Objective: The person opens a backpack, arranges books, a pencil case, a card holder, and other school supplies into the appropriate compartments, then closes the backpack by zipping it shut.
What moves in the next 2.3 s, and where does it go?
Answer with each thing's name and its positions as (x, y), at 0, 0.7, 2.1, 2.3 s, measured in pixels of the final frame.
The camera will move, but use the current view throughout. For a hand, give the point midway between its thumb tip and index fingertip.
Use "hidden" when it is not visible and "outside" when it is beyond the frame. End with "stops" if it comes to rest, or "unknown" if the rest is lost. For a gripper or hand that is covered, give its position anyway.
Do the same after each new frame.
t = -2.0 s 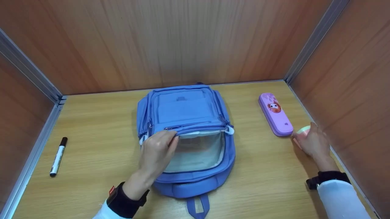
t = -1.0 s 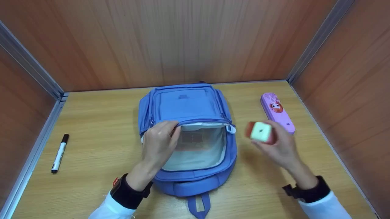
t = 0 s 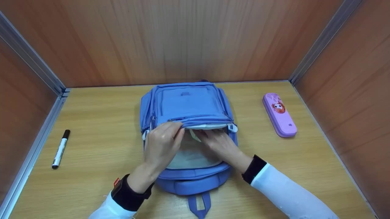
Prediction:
left hand: (181, 128) (183, 142) (183, 156) (183, 156)
right hand: (196, 134) (200, 139) (275, 116) (277, 116)

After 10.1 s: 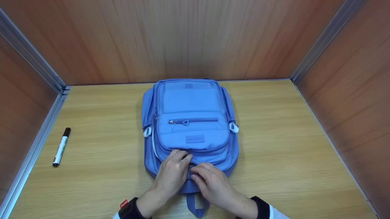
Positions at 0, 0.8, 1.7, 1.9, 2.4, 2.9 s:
left hand: (187, 158) (198, 174) (177, 171) (162, 167) (151, 163) (142, 161)
right hand: (188, 174) (195, 174) (200, 164) stops

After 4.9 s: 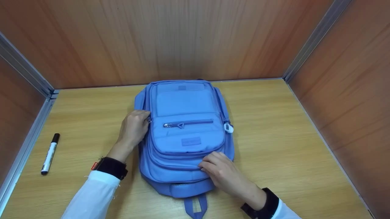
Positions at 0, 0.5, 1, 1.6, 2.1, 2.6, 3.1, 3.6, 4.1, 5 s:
left hand: (145, 116) (138, 130) (142, 144) (154, 158) (172, 168) (196, 172) (202, 170) (184, 156) (180, 157) (176, 155)
right hand: (198, 168) (197, 168) (197, 166) (196, 167) (196, 166) (198, 165) (202, 164) (201, 164) (219, 160) (226, 114)

